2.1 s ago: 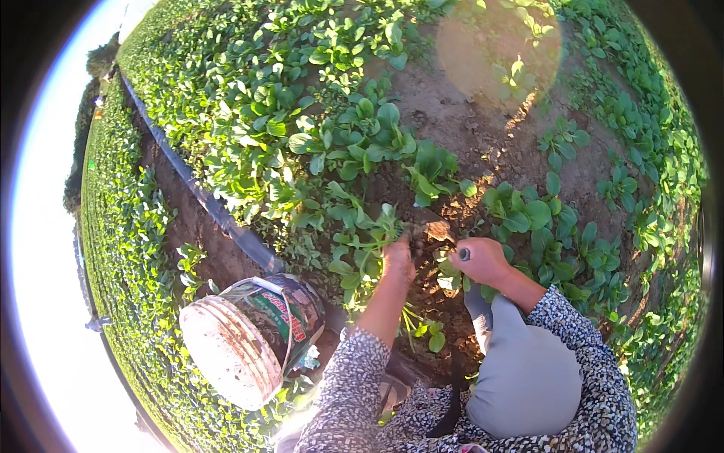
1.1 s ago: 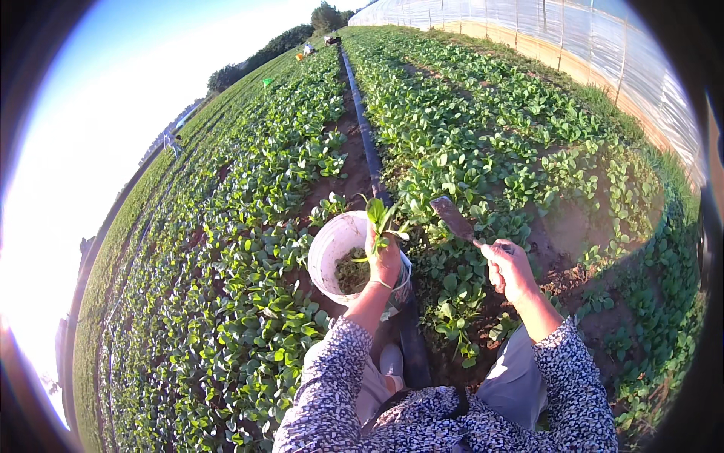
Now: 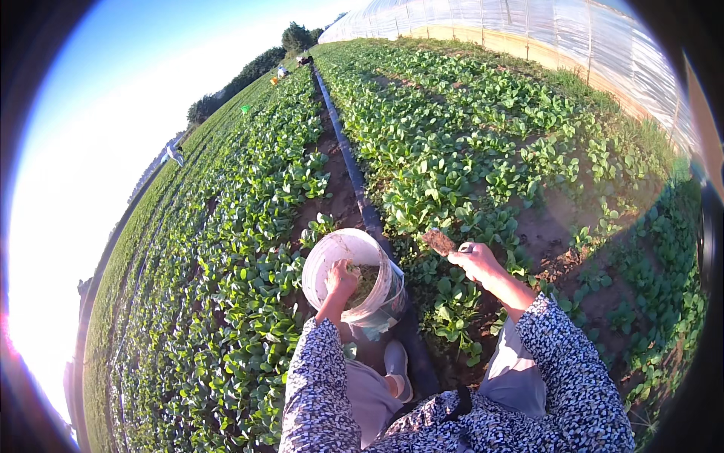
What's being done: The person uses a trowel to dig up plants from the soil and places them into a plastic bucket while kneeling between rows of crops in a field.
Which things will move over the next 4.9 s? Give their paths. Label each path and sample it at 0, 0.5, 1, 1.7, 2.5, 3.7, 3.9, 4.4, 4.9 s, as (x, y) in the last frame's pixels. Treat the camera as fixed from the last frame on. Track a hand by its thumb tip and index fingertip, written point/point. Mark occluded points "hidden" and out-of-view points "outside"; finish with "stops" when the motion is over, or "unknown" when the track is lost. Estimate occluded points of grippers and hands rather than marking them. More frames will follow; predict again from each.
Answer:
metal hand trowel: (447, 247) (427, 263) (441, 262) (483, 275) (502, 332) (483, 329) (492, 331) (486, 333) (499, 329)
white and green plastic bucket: (354, 281) (353, 280) (355, 279) (343, 224) (349, 226) stops
left hand: (357, 272)/(349, 260) (334, 308)/(347, 310) (334, 315)/(343, 311) (325, 237)/(334, 238) (473, 336)/(475, 334) (455, 320)/(449, 314) (454, 327)/(450, 323) (457, 327)/(458, 322) (447, 333)/(457, 326)
right hand: (450, 256)/(461, 261) (434, 269)/(444, 275) (452, 270)/(462, 275) (493, 291)/(504, 296) (512, 344)/(518, 348) (485, 340)/(488, 341) (497, 350)/(500, 352) (493, 351)/(493, 352) (503, 349)/(506, 351)

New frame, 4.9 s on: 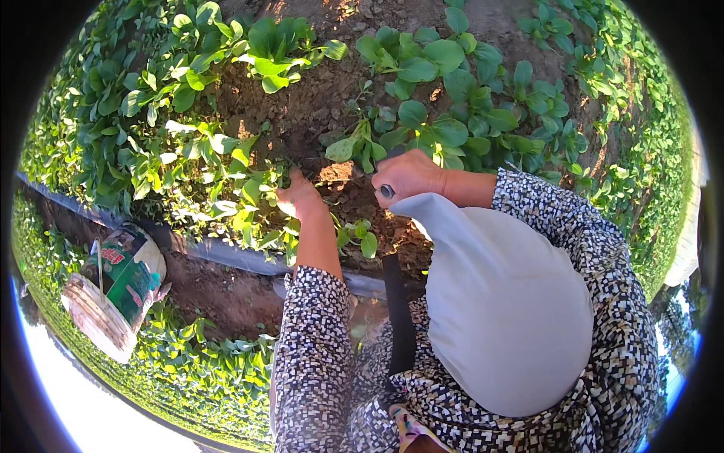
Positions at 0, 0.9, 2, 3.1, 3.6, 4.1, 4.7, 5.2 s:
metal hand trowel: (347, 173) (371, 172) (321, 195) (337, 189) (330, 188) (350, 196) (346, 203) (343, 211)
bunch of small-leaved weeds: (279, 183) (307, 200) (267, 226) (283, 211) (274, 206) (342, 243) (327, 238) (321, 247)
left hand: (292, 208)/(291, 181) (326, 204)/(324, 196) (262, 227)/(259, 216) (292, 211)/(282, 213) (282, 206)/(283, 205) (340, 238)/(342, 235) (334, 231)/(335, 231) (329, 243)/(315, 247)
right hand: (383, 197)/(391, 193) (385, 183)/(399, 177) (363, 205)/(370, 199) (382, 199)/(387, 194) (370, 200)/(377, 195) (390, 200)/(393, 195) (389, 210)/(392, 205) (378, 206)/(381, 199)

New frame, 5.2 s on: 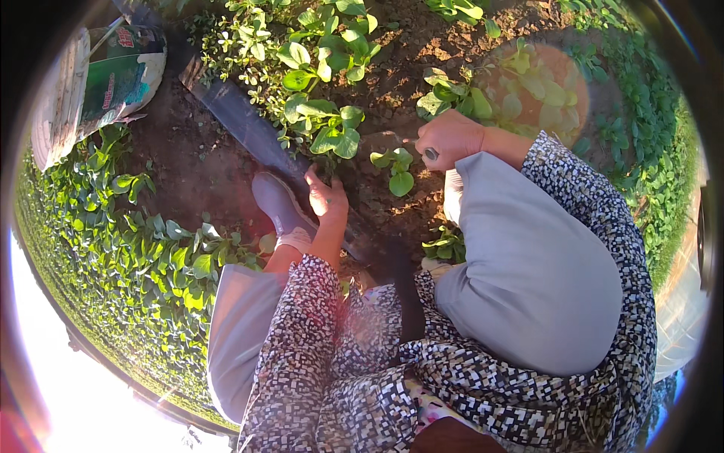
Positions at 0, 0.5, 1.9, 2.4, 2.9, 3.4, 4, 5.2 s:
metal hand trowel: (396, 142) (399, 161) (377, 146) (367, 131) (370, 133) (356, 115) (343, 121) (341, 96)
bunch of small-leaved weeds: (327, 171) (326, 165) (300, 142) (307, 130) (296, 137) (286, 137) (280, 127) (293, 114)
left hand: (338, 173)/(320, 169) (329, 158)/(324, 160) (313, 140)/(303, 137) (330, 128)/(301, 118) (313, 126)/(306, 125) (309, 121)/(286, 123) (290, 126)/(281, 118) (305, 116)/(296, 108)
right hand: (431, 157)/(438, 154) (411, 172)/(416, 168) (380, 158)/(388, 153) (404, 157)/(410, 156) (393, 154)/(398, 152) (390, 140)/(395, 139) (375, 141)/(383, 140) (366, 115)/(375, 112)

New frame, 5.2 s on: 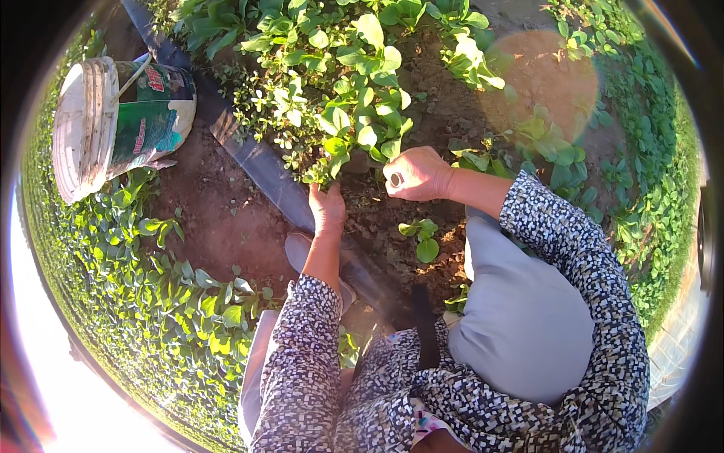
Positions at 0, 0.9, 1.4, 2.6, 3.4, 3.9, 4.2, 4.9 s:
metal hand trowel: (369, 166) (368, 150) (390, 138) (409, 139) (429, 114) (457, 118) (551, 118) (652, 200)
bunch of small-leaved weeds: (320, 177) (329, 191) (322, 185) (354, 199) (327, 178) (54, 143) hidden hidden
left hand: (332, 180)/(323, 171) (342, 198)/(338, 189) (341, 189)/(329, 174) (359, 211)/(353, 196) (304, 177)/(303, 162) (43, 139)/(37, 148) (98, 143)/(91, 135) (254, 239)/(248, 220)
right hand: (392, 186)/(400, 182) (401, 179)/(414, 175) (432, 176)/(449, 179) (448, 181)/(451, 181) (462, 166)/(474, 171) (491, 166)/(501, 171) (564, 170)/(566, 182) (657, 265)/(650, 273)

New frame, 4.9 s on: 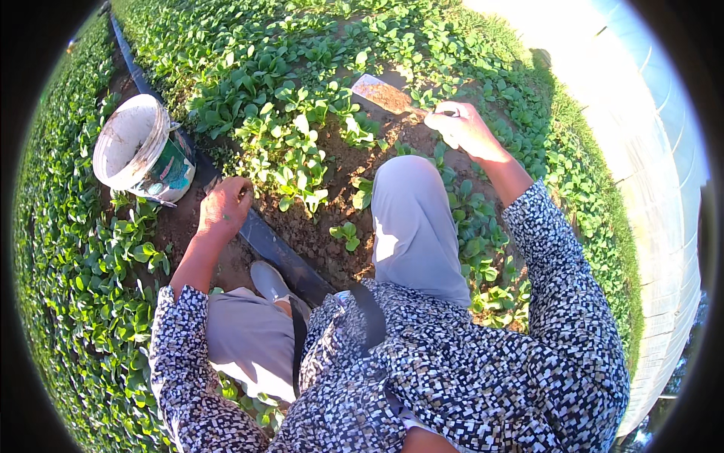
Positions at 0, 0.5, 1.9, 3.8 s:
metal hand trowel: (396, 101) (460, 162) hidden (297, 201)
left hand: (250, 193)/(248, 185) (306, 195)/(304, 193) (379, 198)/(384, 189) (254, 204)/(255, 208)
right hand: (431, 118)/(439, 128) (473, 179)/(477, 184) (430, 135)/(432, 137) (317, 202)/(324, 199)

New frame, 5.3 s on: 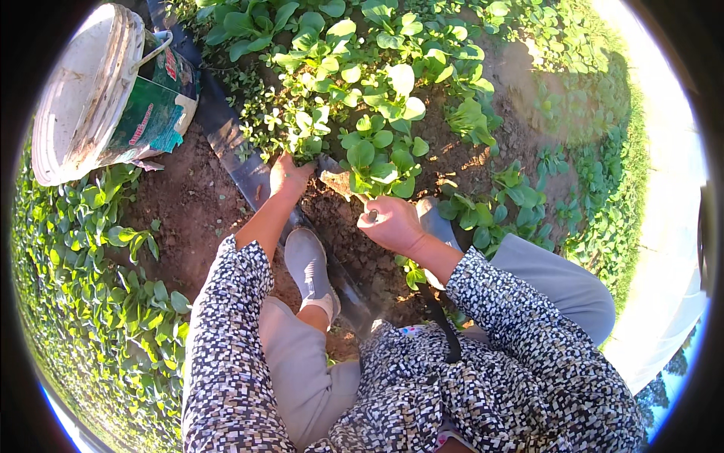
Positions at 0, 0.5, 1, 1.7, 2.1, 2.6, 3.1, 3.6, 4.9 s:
metal hand trowel: (343, 186) (332, 178) (365, 196) (374, 178) (351, 142) (358, 144) (367, 134) (360, 160) (394, 136)
left hand: (312, 163)/(300, 151) (304, 157)/(296, 154) (329, 155)/(310, 137) (346, 152)/(338, 139) (323, 121)/(304, 117) (326, 111)/(317, 109) (348, 108)/(338, 101) (334, 114)/(321, 109) (366, 102)/(356, 92)
right hand: (364, 218)/(373, 216) (348, 208)/(359, 211) (383, 224)/(388, 230) (387, 213)/(395, 214) (363, 176)/(372, 180) (368, 176)/(377, 181) (373, 160)/(375, 164) (369, 192)/(376, 192) (397, 158)/(406, 159)

